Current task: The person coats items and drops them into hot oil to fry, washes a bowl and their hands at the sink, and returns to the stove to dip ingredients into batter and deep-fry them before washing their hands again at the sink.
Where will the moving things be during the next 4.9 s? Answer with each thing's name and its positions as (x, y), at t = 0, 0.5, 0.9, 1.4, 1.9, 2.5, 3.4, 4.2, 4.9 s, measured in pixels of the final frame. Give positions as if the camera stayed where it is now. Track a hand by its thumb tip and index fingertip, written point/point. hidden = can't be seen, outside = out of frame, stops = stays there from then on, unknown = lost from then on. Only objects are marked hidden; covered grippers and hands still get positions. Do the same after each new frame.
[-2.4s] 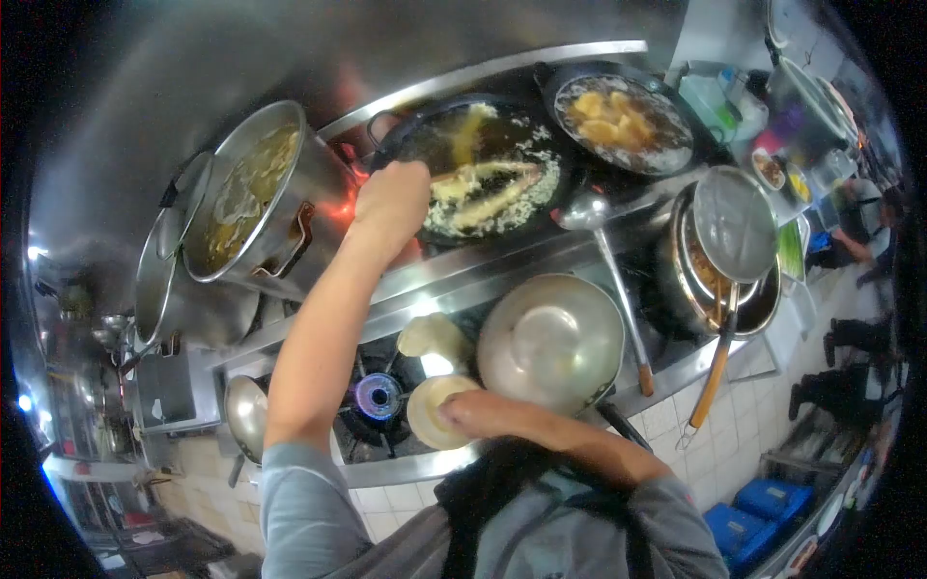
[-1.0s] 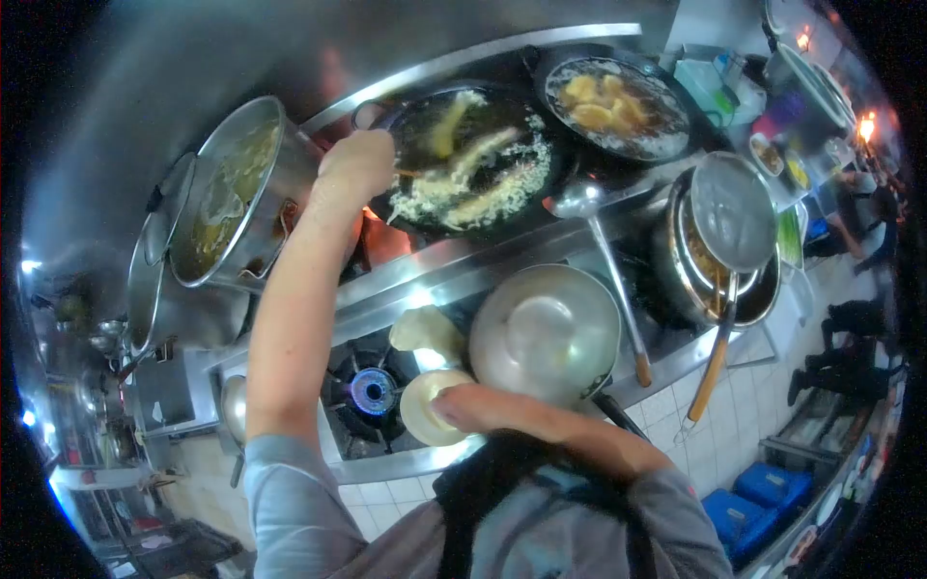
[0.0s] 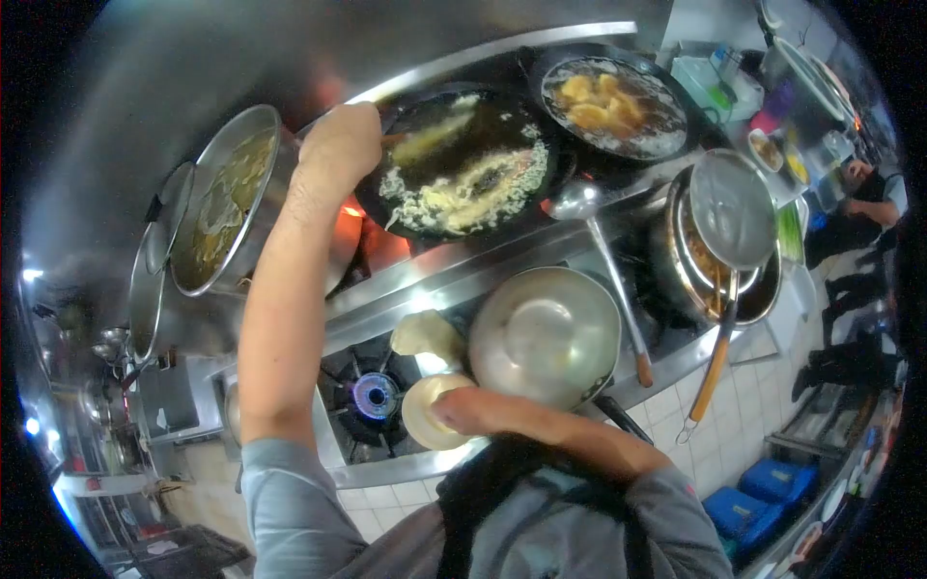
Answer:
wooden chopsticks: (391, 139) (685, 250) (682, 263) stops
translucent plastic batter tub: (436, 410) (436, 410) (436, 410) (436, 410) (428, 420) (393, 304) (316, 339) (311, 340) (358, 191)
left hand: (363, 135)/(363, 133) (666, 263)/(665, 262) (640, 315)/(659, 270) (421, 463)/(413, 439) (433, 463)/(414, 457) (387, 377)/(364, 365) (331, 400)/(301, 396) (326, 407)/(296, 404) (358, 257)/(328, 234)
right hand: (446, 423)/(447, 421) (434, 413)/(424, 409) (458, 417)/(445, 412) (450, 423)/(449, 418) (437, 412)/(437, 408) (402, 348)/(405, 340) (348, 97)/(351, 96) (448, 154)/(439, 142) (359, 213)/(365, 204)

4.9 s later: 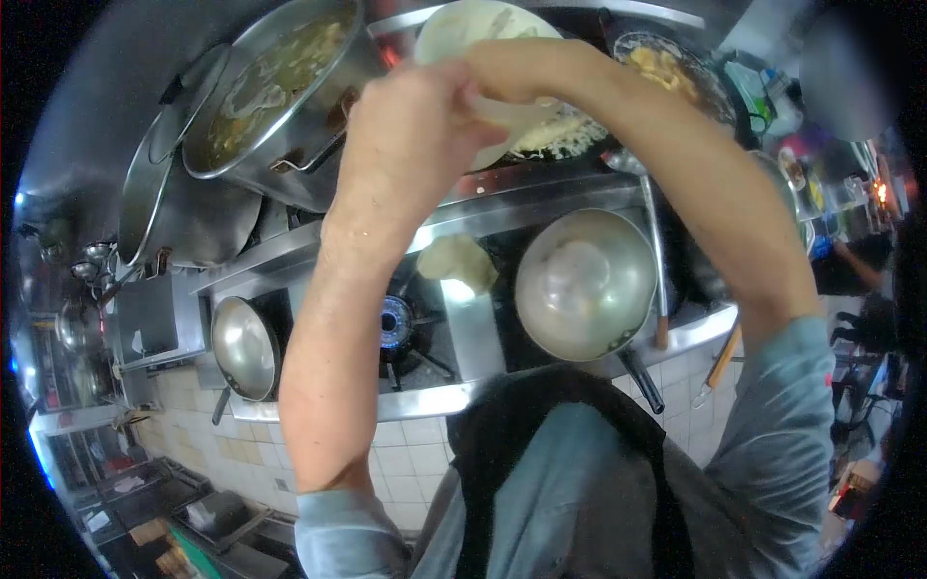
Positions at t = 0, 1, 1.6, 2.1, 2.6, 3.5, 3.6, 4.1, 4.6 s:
translucent plastic batter tub: (488, 72) (382, 169) (371, 160) (441, 111) (488, 52) (344, 320) (343, 332) (355, 329) (470, 344)
left hand: (497, 133)/(465, 99) (390, 252)/(352, 235) (374, 249)/(345, 234) (442, 173)/(406, 148) (486, 117)/(454, 86) (365, 390)/(330, 386) (366, 400)/(333, 396) (375, 394)/(347, 388) (463, 390)/(450, 384)
right hand: (459, 103)/(460, 97) (525, 70)/(519, 59) (578, 82)/(562, 70) (485, 5)/outside (461, 104)/(448, 100) outside outside (523, 39)/(516, 24) (482, 174)/(474, 166)

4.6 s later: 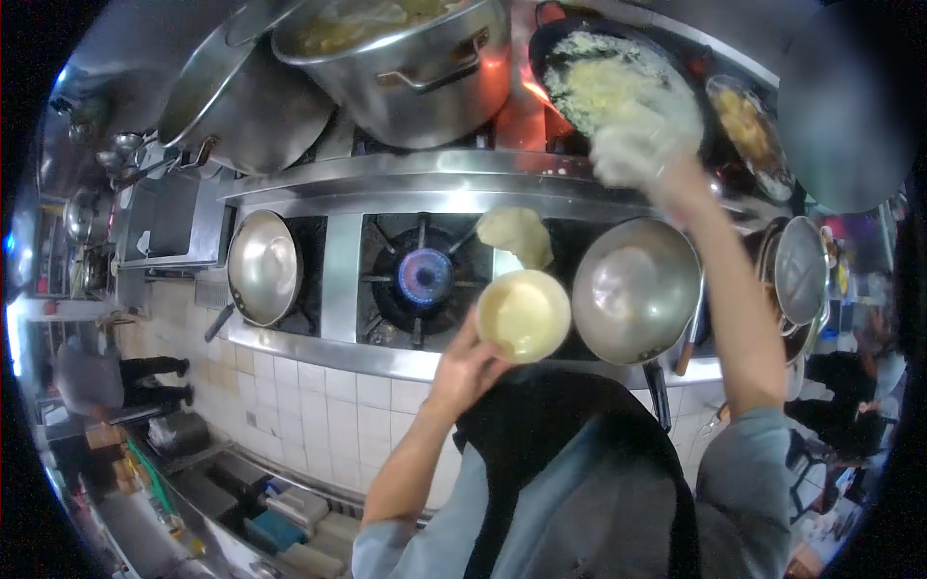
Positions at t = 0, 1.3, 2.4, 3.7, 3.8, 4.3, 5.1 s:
translucent plastic batter tub: (523, 316) (518, 325) (518, 325) (436, 355) (384, 363) (270, 417) (219, 505)
beige wiping cloth: (514, 234) (557, 161) (523, 236) (394, 328) hidden hidden hidden
left hand: (508, 360)/(499, 350) (559, 184)/(573, 172) (512, 254)/(524, 246) (412, 415)/(405, 393) (371, 431)/(365, 408) (291, 465)/(277, 457) (236, 534)/(230, 532)
right hand: (610, 148)/(598, 139) (509, 346)/(503, 338) (511, 347)/(506, 342) (416, 389)/(415, 374) (395, 392)/(397, 380) (292, 444)/(290, 436) (235, 524)/(234, 519)

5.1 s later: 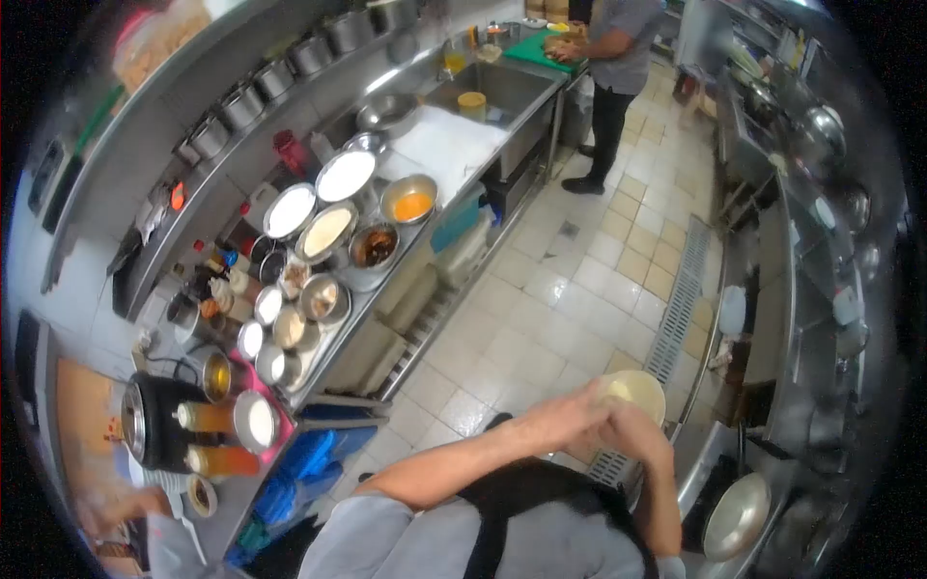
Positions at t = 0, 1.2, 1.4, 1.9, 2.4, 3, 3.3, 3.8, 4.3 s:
translucent plastic batter tub: (630, 404) (506, 113) (467, 109) (435, 123) stops
round yellow lid: hidden (410, 99) (410, 99) (410, 99) (410, 99) (427, 73) (434, 58) (431, 97) (431, 104)
left hand: (590, 434)/(595, 417) (500, 118)/(492, 110) (469, 104)/(461, 101) (446, 112)/(436, 110) (437, 86)/(438, 97) (429, 74)/(427, 78) (450, 61)/(443, 61) (457, 101)/(435, 98) (436, 99)/(434, 112)
right hand: (596, 424)/(601, 417) (498, 113)/(497, 113) (474, 75)/(468, 75) (488, 83)/(485, 82) (479, 83)/(475, 86) (515, 80)/(515, 85) (497, 87)/(494, 91) (499, 97)/(497, 101) (471, 87)/(467, 90)

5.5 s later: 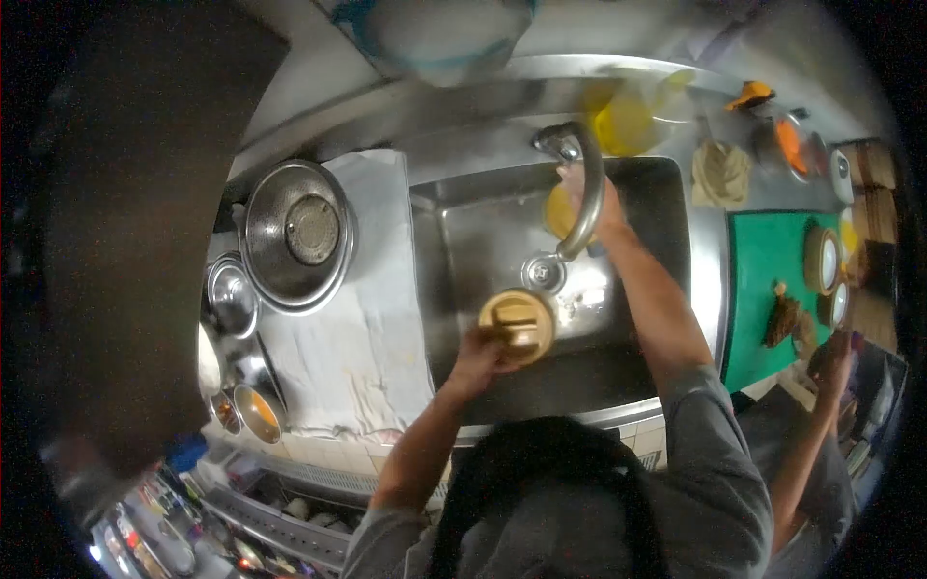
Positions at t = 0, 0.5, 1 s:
translucent plastic batter tub: (516, 327) (491, 309) (477, 331)
round yellow lid: (516, 324) (492, 304) (475, 322)
left hand: (508, 343)/(503, 325) (485, 291)/(466, 274) (593, 255)/(565, 211)
right hand: (566, 178)/(571, 182) (501, 236)/(506, 222) (566, 225)/(538, 198)

